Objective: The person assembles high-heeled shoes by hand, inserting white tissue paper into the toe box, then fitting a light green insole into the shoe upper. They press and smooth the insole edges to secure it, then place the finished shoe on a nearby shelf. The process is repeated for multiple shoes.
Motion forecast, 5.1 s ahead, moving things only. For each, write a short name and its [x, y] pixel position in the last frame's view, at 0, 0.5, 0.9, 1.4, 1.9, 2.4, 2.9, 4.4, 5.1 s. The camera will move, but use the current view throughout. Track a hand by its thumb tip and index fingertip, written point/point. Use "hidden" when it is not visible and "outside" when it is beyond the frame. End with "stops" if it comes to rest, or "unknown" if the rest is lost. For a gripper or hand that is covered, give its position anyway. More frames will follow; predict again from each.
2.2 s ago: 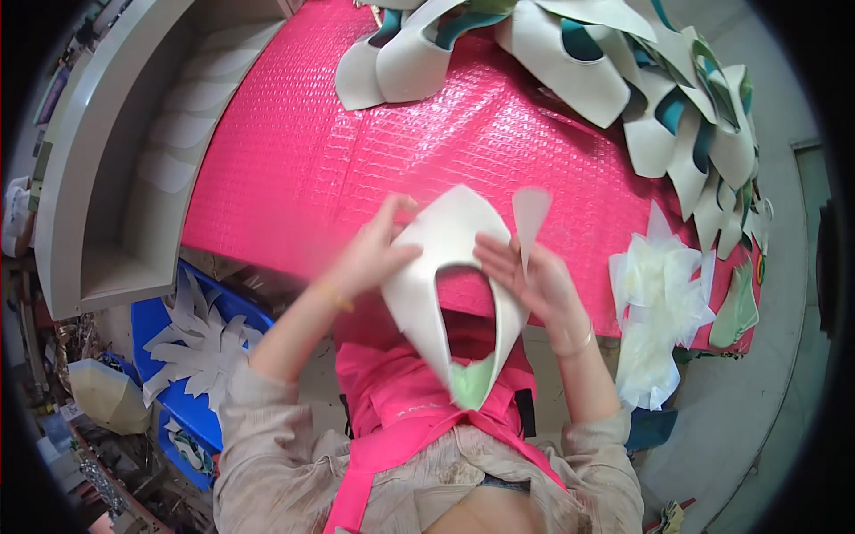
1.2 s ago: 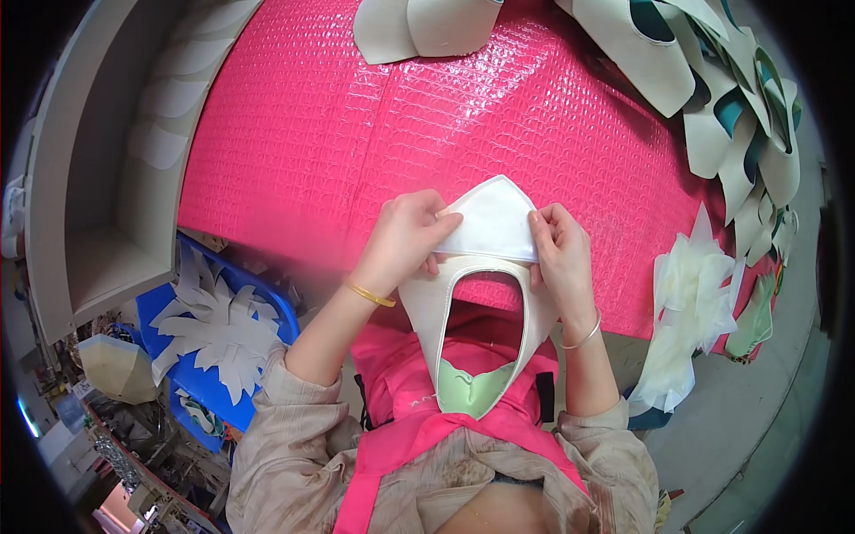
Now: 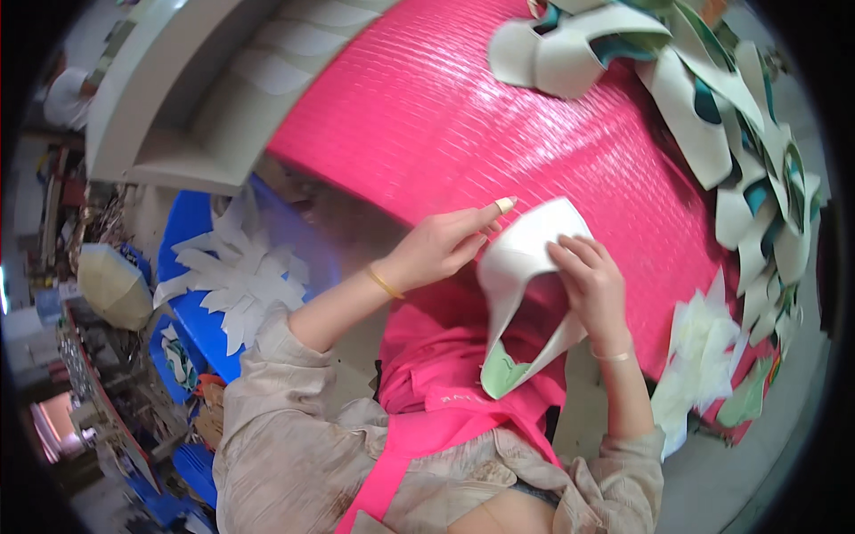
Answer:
white shoe upper with green and teal lining: [532, 274] [571, 189] [567, 181] [578, 194] [578, 194] [672, 226] [716, 211] [795, 197] [642, 224]
translucent triangular toe reinforcement: [550, 223] [576, 145] [573, 134] [581, 139] [581, 139] hidden hidden hidden hidden
long translucent reinforcement strip: [267, 72] [259, 73] [256, 69] [263, 74] [710, 224] [740, 303] [746, 276] [725, 231] [664, 312]
left hand: [478, 242]/[506, 209] [305, 88]/[296, 80] [288, 67]/[283, 68] [248, 4]/[257, 11] outside [648, 281]/[630, 276] [712, 221]/[684, 277] [804, 208]/[773, 184] [586, 292]/[606, 284]
right hand: [566, 269]/[560, 246] [615, 194]/[614, 169] [612, 205]/[605, 187] [345, 99]/[352, 18] [712, 292]/[702, 216] [745, 304]/[743, 275] [734, 279]/[746, 248] [660, 230]/[682, 213] [681, 314]/[689, 310]

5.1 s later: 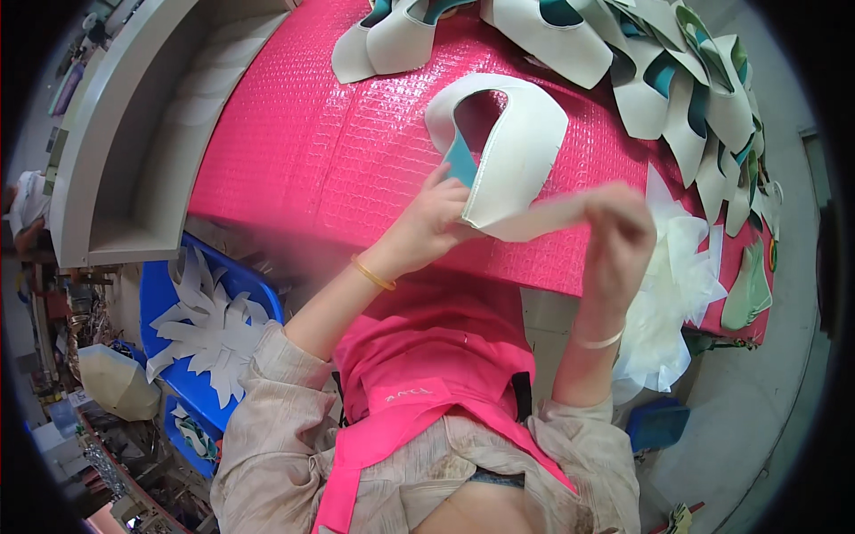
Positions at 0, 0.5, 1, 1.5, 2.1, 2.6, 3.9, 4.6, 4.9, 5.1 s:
white shoe upper with green and teal lining: [508, 144] [500, 150] [506, 148] [518, 164] [458, 130] [459, 107] [508, 141] [465, 168] [477, 143] [448, 113]
long translucent reinforcement strip: [548, 216] [514, 198] [500, 218] [512, 210] [463, 143] [457, 124] [530, 161] [466, 170] [488, 129] [451, 109]
left hand: [475, 235]/[492, 219] [484, 249]/[487, 244] [476, 230]/[478, 192] [497, 252]/[499, 217] [427, 132]/[455, 137] [401, 105]/[429, 118] [499, 221]/[508, 225] [426, 233]/[440, 218] [406, 167]/[397, 139] [435, 164]/[361, 118]
right hand: [573, 212]/[583, 204] [530, 149]/[533, 141] [516, 180]/[524, 170] [530, 176]/[527, 164] [503, 169]/[486, 150] [470, 187]/[455, 178] [593, 158]/[549, 151] [462, 228]/[447, 178] [437, 164]/[439, 144] [408, 155]/[410, 133]

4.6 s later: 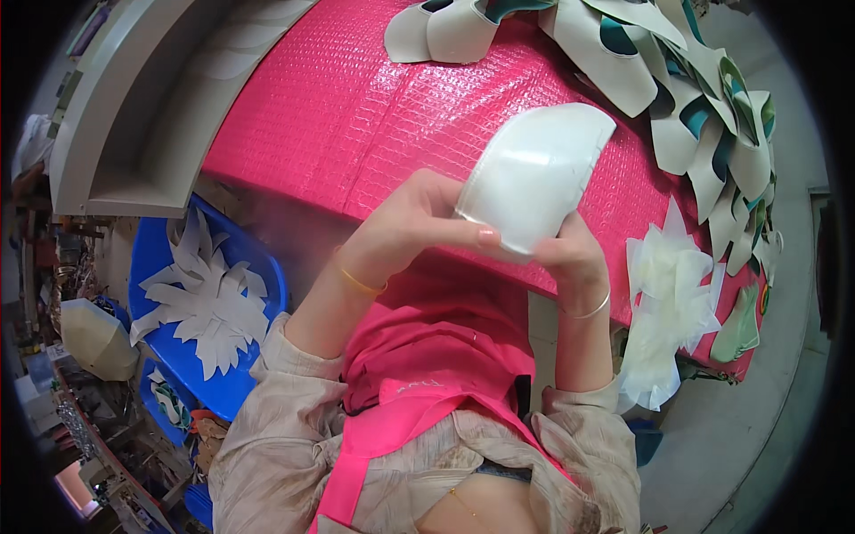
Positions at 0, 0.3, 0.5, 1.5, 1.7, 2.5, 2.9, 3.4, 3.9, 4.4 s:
white shoe upper with green and teal lining: [534, 174] [536, 150] [510, 114] [551, 107] [577, 93] [545, 139] [545, 143] [554, 167] [518, 184] [524, 182]
long translucent reinforcement strip: [534, 176] [550, 139] [515, 111] hidden hidden hidden hidden hidden hidden hidden
left hand: [492, 231]/[504, 218] [465, 160]/[458, 130] [491, 162]/[426, 101] [412, 29]/[530, 18] [535, 18]/[598, 51] [510, 178]/[550, 167] [507, 186]/[551, 162] [480, 165]/[500, 148] [512, 238]/[530, 191] [518, 223]/[519, 211]
right hand: [521, 231]/[505, 179] [491, 162]/[496, 143] [461, 147]/[464, 126] [636, 151]/[640, 139] [599, 96]/[611, 79] [600, 92]/[597, 102] [585, 72]/[588, 83] [606, 157]/[621, 146] [538, 147]/[515, 121] [585, 229]/[577, 222]

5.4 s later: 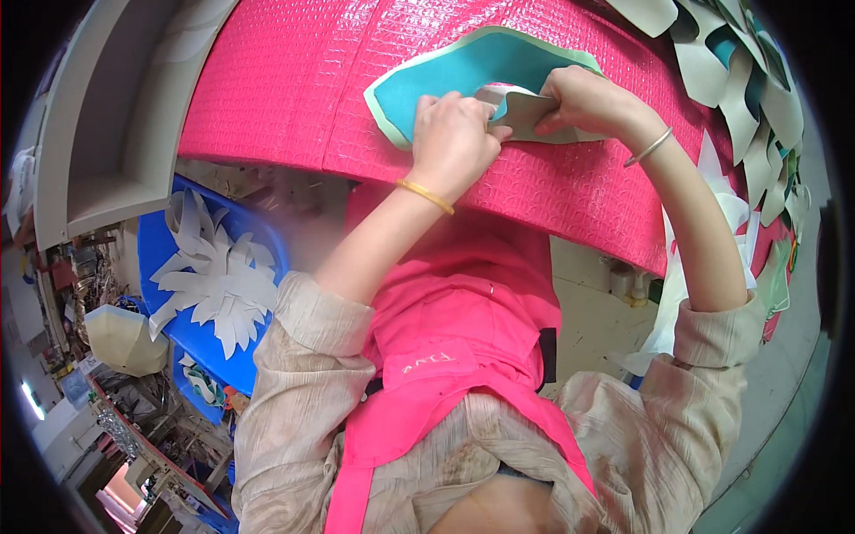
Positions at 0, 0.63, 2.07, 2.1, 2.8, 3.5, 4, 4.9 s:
white shoe upper with green and teal lining: [488, 87] [491, 78] [517, 81] [520, 81] [640, 55] [651, 93] [584, 89] [569, 70]
left hand: [504, 134]/[486, 117] [505, 133]/[496, 102] [565, 170]/[575, 142] [571, 170]/[580, 141] [593, 154]/[584, 150] [530, 143]/[525, 142] [497, 172]/[495, 164] [514, 164]/[529, 145]
right hand: [545, 132]/[547, 113] [535, 131]/[548, 111] [584, 125]/[581, 107] [586, 125]/[582, 107] [650, 114]/[621, 79] [616, 162]/[626, 161] [564, 148]/[555, 135] [530, 125]/[526, 106]

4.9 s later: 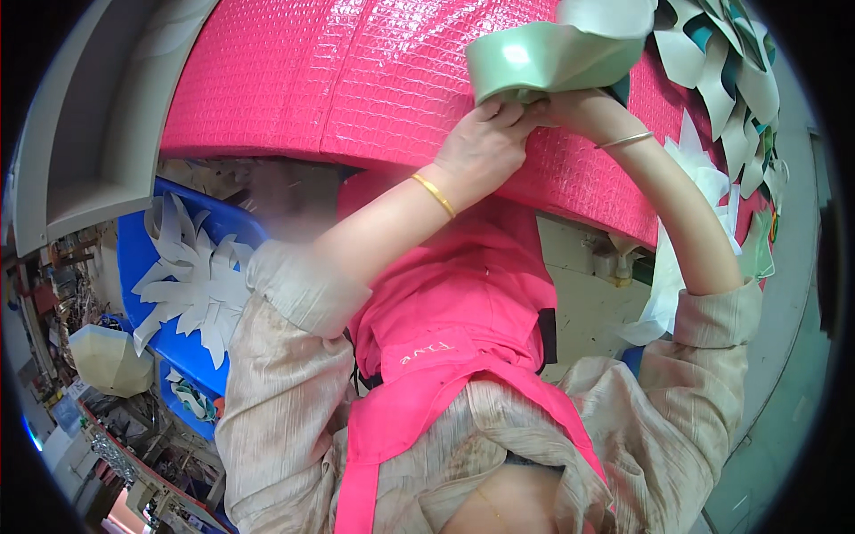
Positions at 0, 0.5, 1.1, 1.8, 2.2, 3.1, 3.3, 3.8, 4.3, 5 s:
white shoe upper with green and teal lining: [561, 56] [575, 63] [605, 71] [519, 61] [497, 65] [525, 55] [523, 59] [529, 56] [537, 58] [552, 60]
left hand: [511, 144]/[525, 126] [517, 152]/[522, 133] [530, 151]/[534, 139] [479, 170]/[483, 141] [481, 167]/[485, 134] [510, 162]/[509, 124] [513, 159]/[511, 121] [536, 149]/[534, 110] [553, 138]/[548, 101] [568, 143]/[557, 101]
right hand: [523, 108]/[518, 90] [544, 105]/[533, 83] [574, 124]/[561, 97] [509, 105]/[499, 85] [502, 104]/[491, 84] [529, 98]/[509, 72] [527, 92]/[510, 72] [539, 82]/[522, 64] [550, 69]/[543, 55] [559, 108]/[541, 76]

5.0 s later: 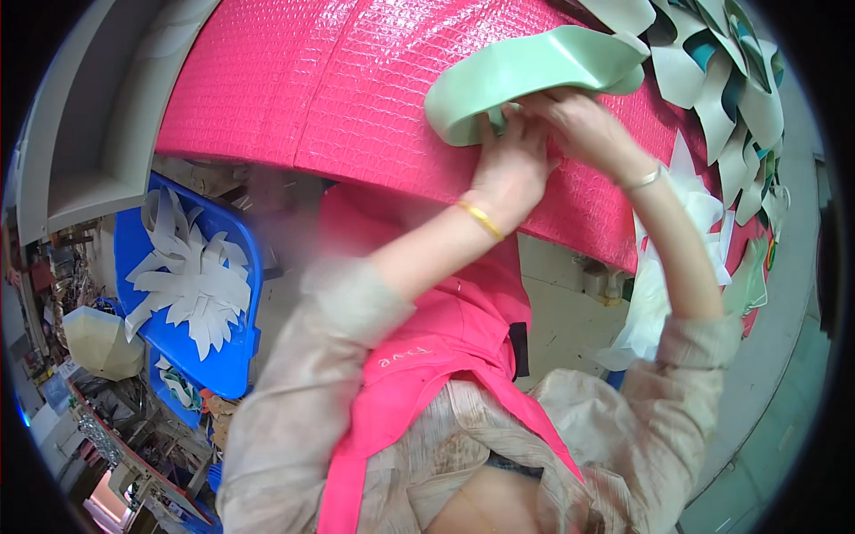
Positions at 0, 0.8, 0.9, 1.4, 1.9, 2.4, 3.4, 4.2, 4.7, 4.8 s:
white shoe upper with green and teal lining: [532, 75] [499, 48] [454, 31] [476, 109] [493, 86] [592, 128] [476, 124] [521, 172] [502, 173] [480, 161]
translucent triangular toe reinforcement: hidden hidden hidden hidden hidden hidden [487, 35] [516, 102] [498, 100] [478, 96]
left hand: [546, 162]/[536, 118] [406, 141]/[412, 130] [410, 152]/[420, 136] [490, 209]/[497, 157] [541, 206]/[545, 170] [514, 210]/[506, 200] [457, 12]/[431, 20] [432, 151]/[438, 139] [455, 107]/[448, 95] [471, 260]/[462, 224]
right hand: [537, 126]/[519, 93] [448, 144]/[438, 115] [486, 148]/[479, 134] [575, 215]/[577, 212] [574, 210]/[569, 189] [566, 212]/[549, 180] [516, 142]/[513, 125] [593, 155]/[580, 147] [538, 148]/[535, 121] [519, 143]/[509, 107]

